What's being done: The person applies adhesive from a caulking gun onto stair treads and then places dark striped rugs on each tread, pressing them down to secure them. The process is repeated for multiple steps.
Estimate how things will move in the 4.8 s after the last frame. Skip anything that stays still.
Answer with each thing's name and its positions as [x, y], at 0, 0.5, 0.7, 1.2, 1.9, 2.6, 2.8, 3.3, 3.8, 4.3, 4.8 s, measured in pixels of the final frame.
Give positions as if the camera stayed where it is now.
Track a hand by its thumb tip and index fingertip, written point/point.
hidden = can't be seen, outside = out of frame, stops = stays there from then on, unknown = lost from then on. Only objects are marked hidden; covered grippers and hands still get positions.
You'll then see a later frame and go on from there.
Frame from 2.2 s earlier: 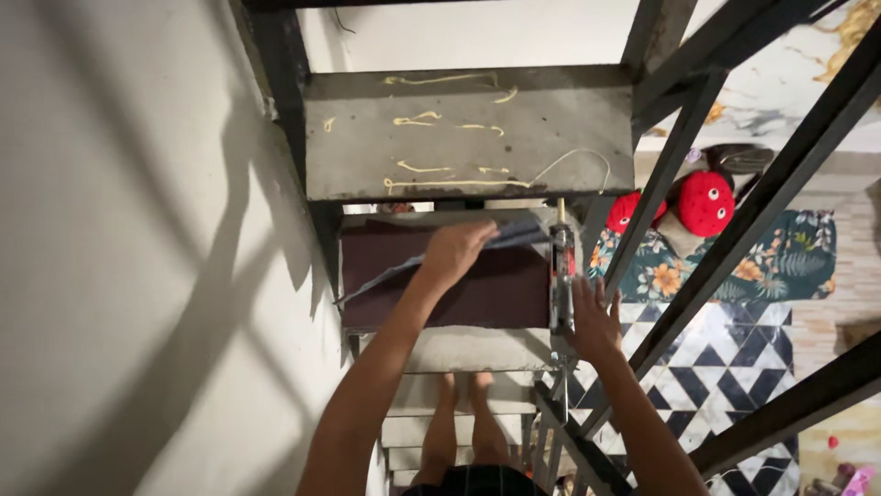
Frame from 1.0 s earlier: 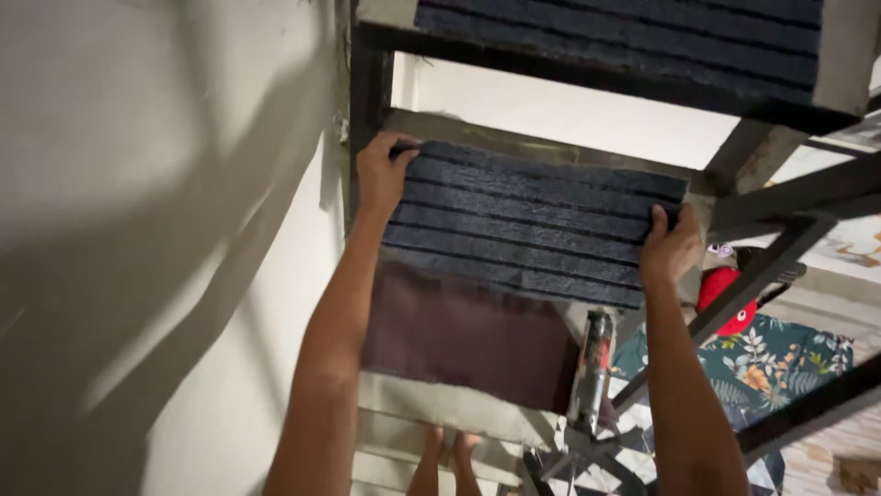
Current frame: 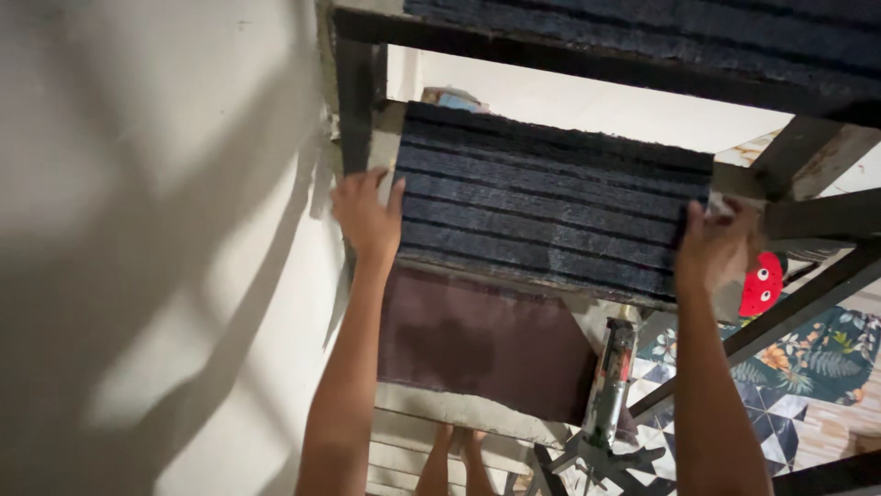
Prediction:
dark striped stair rug: [551, 201] [541, 232] [543, 239] [546, 260] [573, 260] [561, 243] [558, 229] stops
left hand: [399, 181]/[381, 171] [401, 253]/[375, 245] [405, 260]/[370, 248] [389, 260]/[365, 245] [405, 266]/[386, 253] [550, 248]/[550, 204] [539, 220]/[532, 170] [512, 163]/[501, 116] [542, 226]/[551, 190] [524, 214]/[520, 172] [505, 197]/[478, 150]
right hand: [693, 209]/[726, 205] [677, 303]/[699, 307] [662, 307]/[682, 310] [676, 309]/[690, 310] [690, 318]/[700, 319] [554, 237]/[566, 201] [549, 214]/[571, 176] [555, 181]/[583, 144] [552, 204]/[572, 164] [530, 225]/[563, 189] [530, 181]/[555, 142]

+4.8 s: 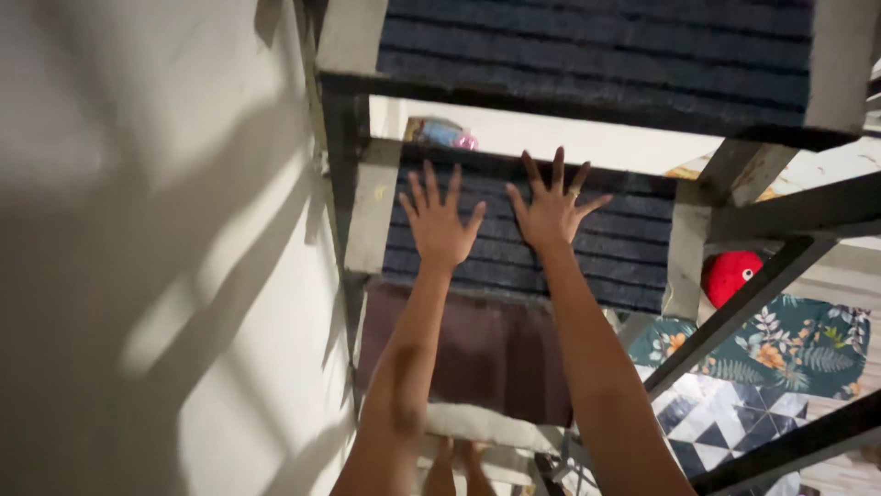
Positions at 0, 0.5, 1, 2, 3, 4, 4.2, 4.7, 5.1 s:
left hand: [487, 205]/[459, 165] [477, 219]/[461, 183] [454, 183]/[455, 151] [453, 185]/[455, 150] [447, 194]/[442, 155] [456, 185]/[445, 155] [456, 188]/[443, 158] [486, 208]/[467, 173] [479, 257]/[474, 223]
right hand: [508, 189]/[528, 153] [481, 230]/[501, 192] [502, 223]/[511, 210] [551, 208]/[559, 196] [489, 211]/[494, 201] [519, 182]/[531, 149] [481, 218]/[496, 178] [579, 227]/[623, 202] [535, 279]/[568, 240]

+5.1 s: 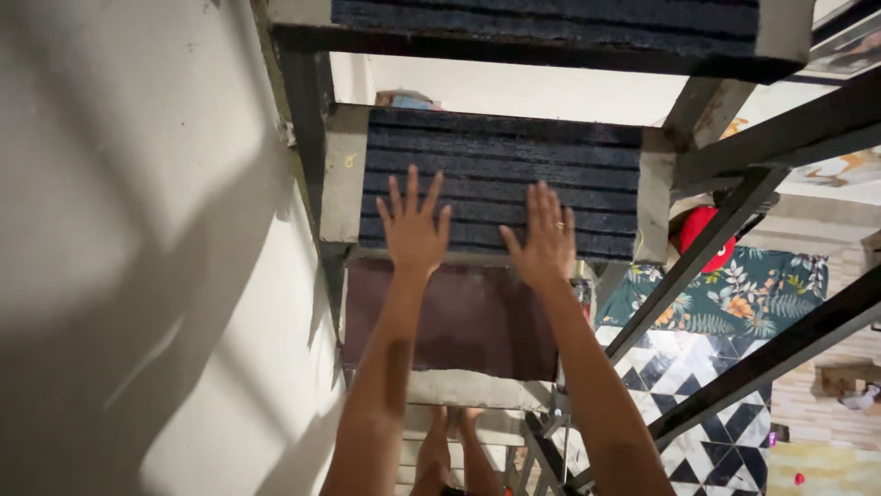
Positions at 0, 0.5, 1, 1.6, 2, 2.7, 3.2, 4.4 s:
stack of brown-backed rugs: [452, 320] [452, 320] [452, 320] [452, 320] [452, 320] [452, 320] [452, 320] [457, 286]
left hand: [446, 208]/[439, 174] [465, 226]/[462, 193] [408, 247]/[398, 214] [453, 194]/[444, 161] [468, 182]/[435, 133] [462, 157]/[445, 113] [456, 135]/[437, 98] [481, 297]/[499, 281]
right hand: [503, 228]/[534, 186] [513, 237]/[530, 205] [531, 269]/[563, 228] [534, 205]/[567, 171] [560, 171]/[622, 147] [515, 139]/[532, 104] [504, 143]/[529, 103] [551, 376]/[587, 348]

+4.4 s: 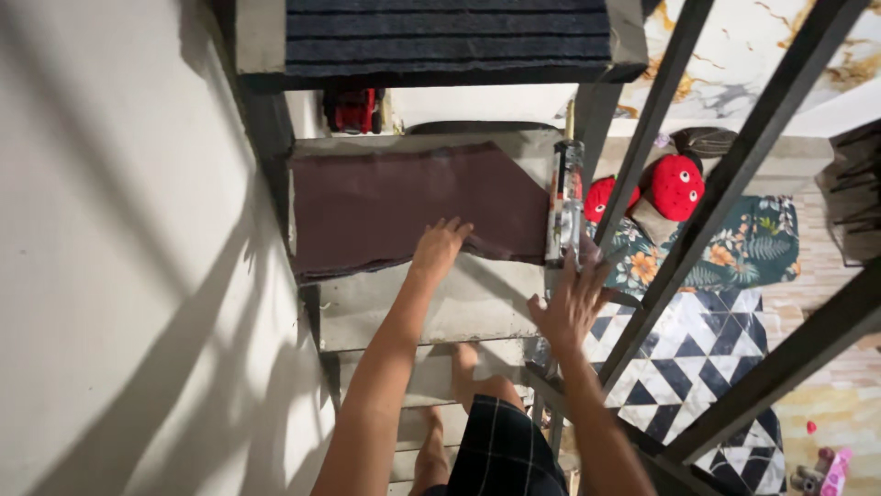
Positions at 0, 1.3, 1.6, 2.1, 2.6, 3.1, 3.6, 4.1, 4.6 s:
caulking gun: [566, 204] [484, 138] [411, 101] [398, 112] [384, 93] [382, 91] [380, 76] [429, 89] [500, 106]
stack of brown-backed rugs: [420, 209] [413, 264] [401, 228] stops
left hand: [452, 240]/[468, 221] [419, 285]/[436, 262] [427, 256]/[432, 232] [359, 100]/[383, 103] [342, 82]/[361, 79] [344, 77]/[356, 78] [400, 97]/[386, 97] [457, 148]/[426, 112] [521, 171]/[497, 124]
right hand: [532, 300]/[561, 259] [494, 206]/[495, 200] [425, 166]/[419, 147] [395, 157]/[391, 137] [386, 156]/[385, 136] [377, 138]/[377, 138] [401, 135]/[396, 129] [443, 152]/[441, 137] [506, 166]/[497, 163]

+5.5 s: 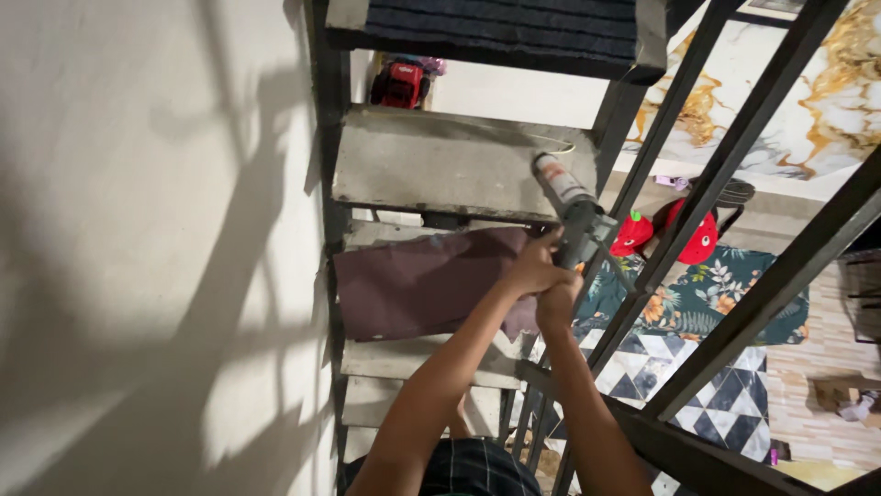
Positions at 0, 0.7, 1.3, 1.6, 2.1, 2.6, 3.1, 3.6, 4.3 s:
caulking gun: [571, 204] [452, 186] [551, 191] [606, 218] [512, 221] [481, 197] [547, 230] [643, 270] [654, 308]
left hand: [574, 278]/[560, 228] [493, 255]/[459, 212] [585, 270]/[540, 203] [602, 263]/[593, 229] [471, 192]/[485, 195] [434, 178]/[445, 181] [511, 200]/[522, 205] [610, 228]/[623, 233] [643, 265]/[649, 280]
right hand: [556, 268]/[551, 257] [464, 253]/[459, 245] [552, 257]/[545, 254] [589, 286]/[584, 277] [527, 284]/[526, 274] [479, 245]/[484, 243] [547, 282]/[555, 285] [629, 316]/[636, 325] [623, 361]/[635, 348]

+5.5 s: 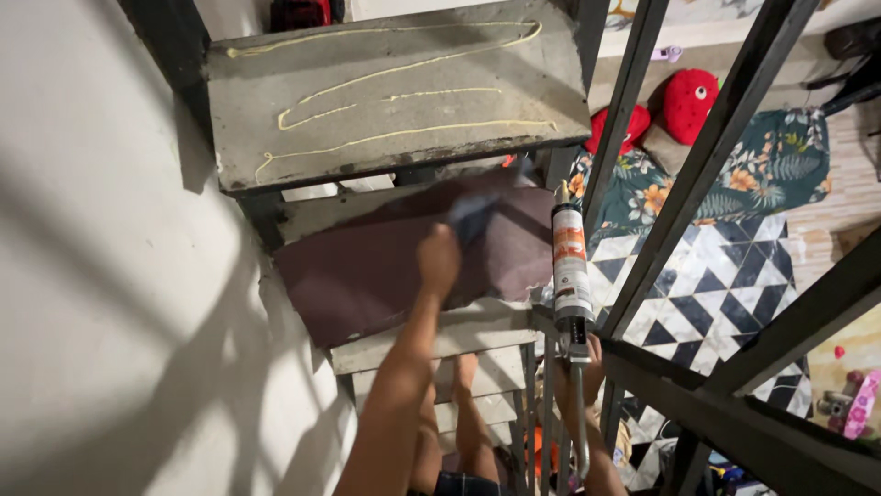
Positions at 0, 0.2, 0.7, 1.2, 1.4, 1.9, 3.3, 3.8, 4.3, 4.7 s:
dark striped stair rug: [475, 216] [417, 208] [370, 236] [333, 214] [322, 202] [313, 210] [385, 272] [464, 240] [415, 164] [408, 135]
caulking gun: [571, 282] [550, 293] [484, 286] [456, 291] [468, 297] [466, 297] [363, 269] stops
left hand: [452, 233]/[451, 238] [406, 228]/[405, 229] [347, 231]/[346, 229] [277, 221]/[284, 217] [267, 221]/[277, 218] [278, 227]/[287, 223] [377, 186]/[386, 174] [364, 255]/[351, 231] [242, 147]/[235, 125] [204, 80]/[210, 79]
right hand: [555, 349]/[564, 340] [549, 354]/[553, 338] [445, 348]/[462, 324] [410, 344]/[441, 314] [422, 328]/[435, 322] [455, 297]/[449, 313] [458, 184]/[434, 114] [520, 190]/[522, 137] [547, 124]/[560, 107] [550, 49]/[549, 44]

